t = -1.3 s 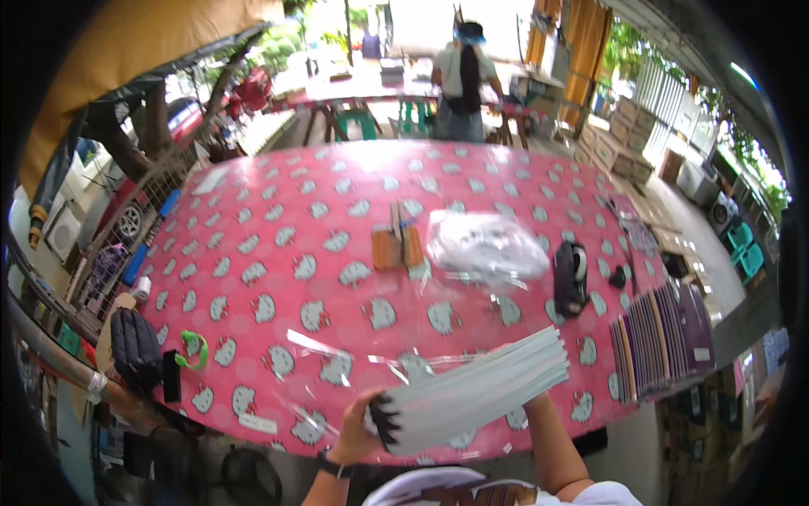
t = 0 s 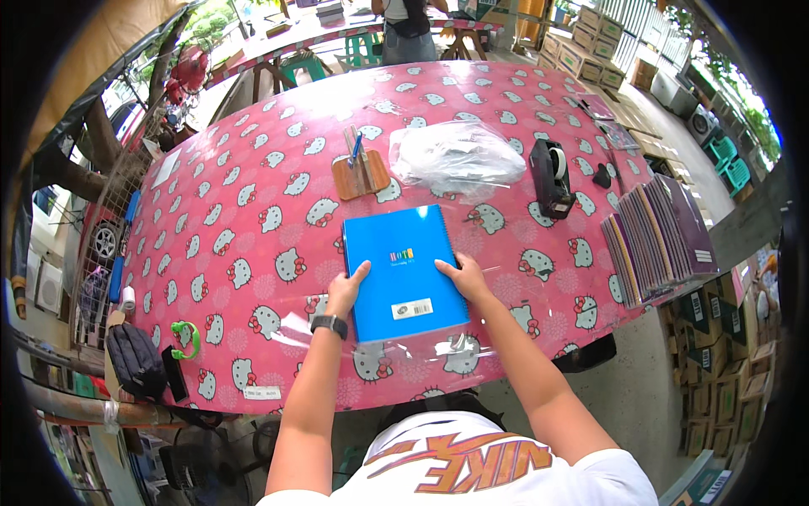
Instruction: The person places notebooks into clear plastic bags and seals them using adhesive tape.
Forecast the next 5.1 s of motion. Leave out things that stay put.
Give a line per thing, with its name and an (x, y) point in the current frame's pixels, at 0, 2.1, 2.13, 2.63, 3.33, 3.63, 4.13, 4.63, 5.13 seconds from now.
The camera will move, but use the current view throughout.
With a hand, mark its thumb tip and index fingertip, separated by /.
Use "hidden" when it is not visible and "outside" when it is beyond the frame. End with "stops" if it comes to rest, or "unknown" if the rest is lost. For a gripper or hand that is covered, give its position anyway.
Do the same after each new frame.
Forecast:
stack of spiral notebooks with blue top cover: (403, 272) (421, 288) (421, 289) (414, 282) (413, 283) (412, 285) (416, 283) (393, 293) (414, 286)
clear plastic wrapping sheet: (386, 339) (426, 324) (427, 323) (415, 313) (416, 282) (420, 308) (422, 306) (395, 310) (421, 302)
left hand: (365, 265)/(357, 281) (427, 228)/(399, 209) (419, 225)/(395, 207) (417, 307)/(353, 281) (413, 317)/(353, 302) (411, 316)/(352, 303) (407, 313)/(354, 298) (352, 303)/(347, 293) (359, 303)/(365, 295)
right hand: (437, 263)/(442, 257) (439, 382)/(422, 375) (437, 382)/(420, 376) (435, 402)/(417, 394) (414, 171)/(420, 172) (475, 334)/(491, 333) (491, 295)/(485, 302) (442, 299)/(445, 285) (451, 289)/(461, 264)

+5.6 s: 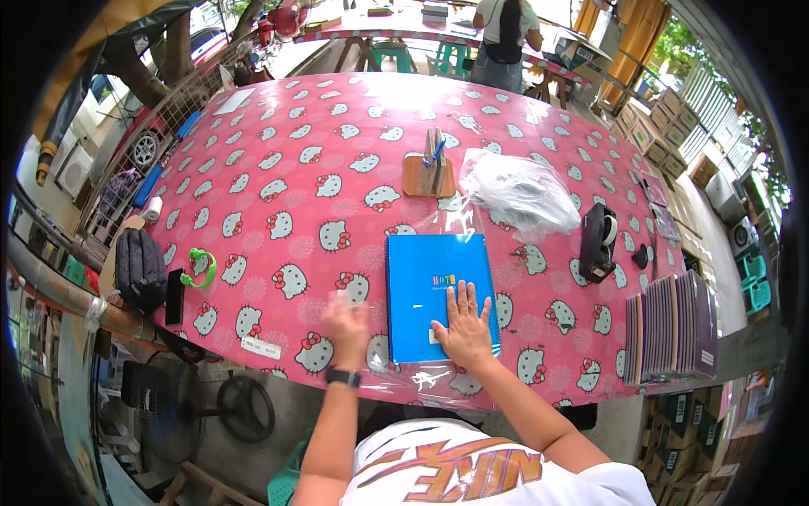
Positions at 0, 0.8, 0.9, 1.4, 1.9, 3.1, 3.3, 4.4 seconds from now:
left hand: (361, 311)/(344, 296) (426, 392)/(429, 383) (445, 400)/(449, 392) (401, 223)/(393, 227) (398, 308)/(401, 281) (441, 305)/(442, 267) (443, 308)/(444, 268) (439, 306)/(438, 265)

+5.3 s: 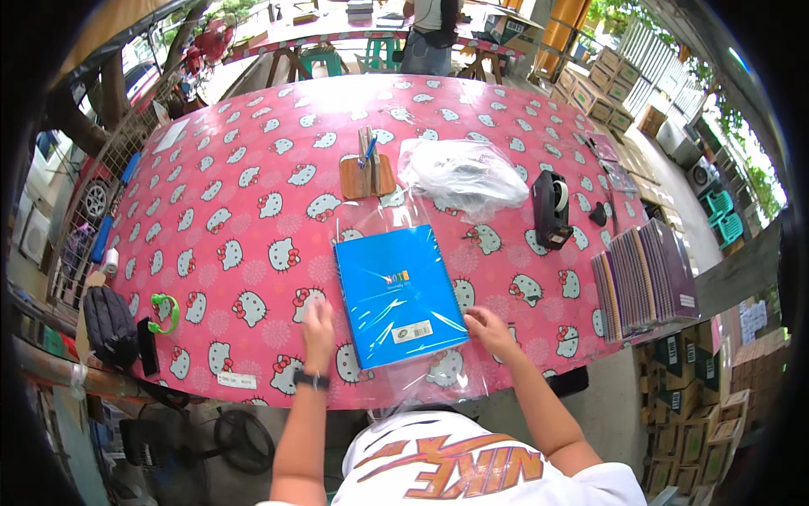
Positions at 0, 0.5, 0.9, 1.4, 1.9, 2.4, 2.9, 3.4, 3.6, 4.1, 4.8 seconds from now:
stack of spiral notebooks with blue top cover: (399, 295) (389, 254) (428, 272) (452, 281) (448, 282) (447, 279) (456, 272) (452, 272) (455, 269) (451, 278) (425, 342)
clear plastic wrapping sheet: (402, 301) (387, 248) (430, 261) (458, 265) (450, 269) (449, 261) (457, 262) (453, 269) (453, 267) (452, 276) (428, 317)
left hand: (331, 301)/(317, 290) (355, 289)/(331, 253) (394, 299)/(376, 260) (412, 295)/(369, 219) (413, 336)/(444, 272) (397, 341)/(447, 275) (387, 342)/(435, 279) (395, 338)/(446, 278) (391, 337)/(446, 276) (389, 338)/(446, 275) (339, 313)/(373, 320)
right hand: (461, 316)/(467, 306) (441, 275)/(455, 220) (471, 291)/(493, 230) (500, 295)/(530, 241) (485, 317)/(462, 276) (498, 328)/(462, 281) (548, 257)/(539, 218) (568, 219)/(568, 223) (560, 243)/(559, 248) (435, 259)/(462, 245) (500, 308)/(473, 308)

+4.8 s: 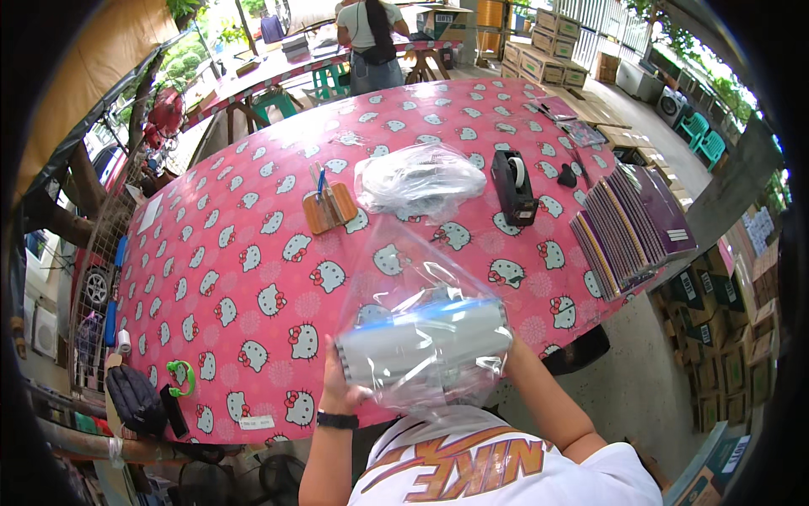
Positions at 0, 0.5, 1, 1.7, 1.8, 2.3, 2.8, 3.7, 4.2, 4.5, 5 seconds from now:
stack of spiral notebooks with blue top cover: (423, 347) (438, 284) (441, 276) (442, 282) (441, 281) (437, 282) (445, 286) (453, 285) (449, 285) stops
clear plastic wrapping sheet: (421, 323) (438, 290) (442, 284) (444, 294) (443, 290) (439, 287) (446, 291) (455, 290) (448, 291) stops
left hand: (337, 335)/(373, 336) (399, 298)/(370, 265) (413, 308)/(391, 275) (411, 329)/(398, 284) (406, 327)/(402, 282) (389, 344)/(402, 266) (405, 355)/(449, 283) (397, 350)/(449, 285) (400, 342)/(453, 279) (375, 329)/(403, 269) (414, 306)/(410, 276)
right hand: (488, 298)/(465, 304) (505, 253)/(495, 233) (491, 279)/(503, 228) (500, 315)/(489, 270) (502, 315)/(480, 276) (513, 330)/(465, 285) (514, 324)/(456, 294) (518, 223)/(518, 228) (441, 270)/(466, 253) (515, 277)/(523, 250) (488, 285)/(483, 252)

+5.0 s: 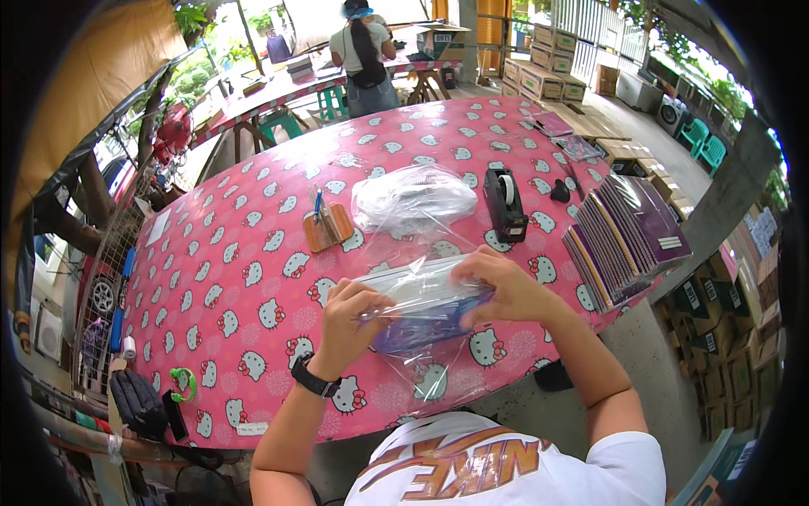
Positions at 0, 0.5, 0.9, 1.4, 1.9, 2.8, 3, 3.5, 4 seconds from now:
left hand: (392, 321)/(387, 293) (419, 304)/(406, 279) (402, 318)/(395, 274) (404, 305)/(395, 300) (393, 288)/(382, 267) (384, 301)/(388, 274) (390, 328)/(392, 290) (380, 332)/(399, 305) (377, 327)/(396, 301)
right hand: (462, 300)/(456, 268) (449, 283)/(441, 250) (442, 306)/(443, 288) (448, 308)/(452, 291) (437, 281)/(439, 249) (437, 273)/(438, 261) (446, 295)/(442, 279) (499, 255)/(492, 237) (497, 207)/(504, 213)

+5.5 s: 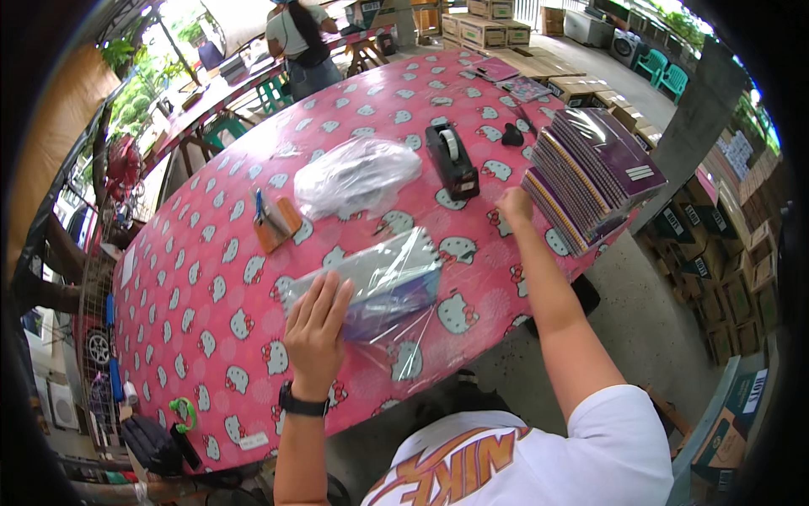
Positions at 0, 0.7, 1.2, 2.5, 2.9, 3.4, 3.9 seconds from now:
stack of spiral notebooks with blue top cover: (367, 285) (367, 293) (364, 298) (375, 337) (355, 358) (362, 335) (366, 345)
clear plastic wrapping sheet: (373, 297) (371, 300) (369, 304) (367, 303) (351, 326) (355, 299) (356, 321)
left hand: (335, 312)/(347, 284) (337, 307)/(352, 279) (340, 307)/(356, 283) (354, 373)/(319, 338) (348, 362)/(288, 304) (340, 354)/(271, 290) (306, 359)/(283, 283)
right hand: (497, 201)/(502, 206) (374, 304)/(390, 319) (371, 304)/(390, 317) (426, 349)/(436, 251) (389, 367)/(387, 354) (383, 281)/(377, 272) (328, 281)/(321, 269)

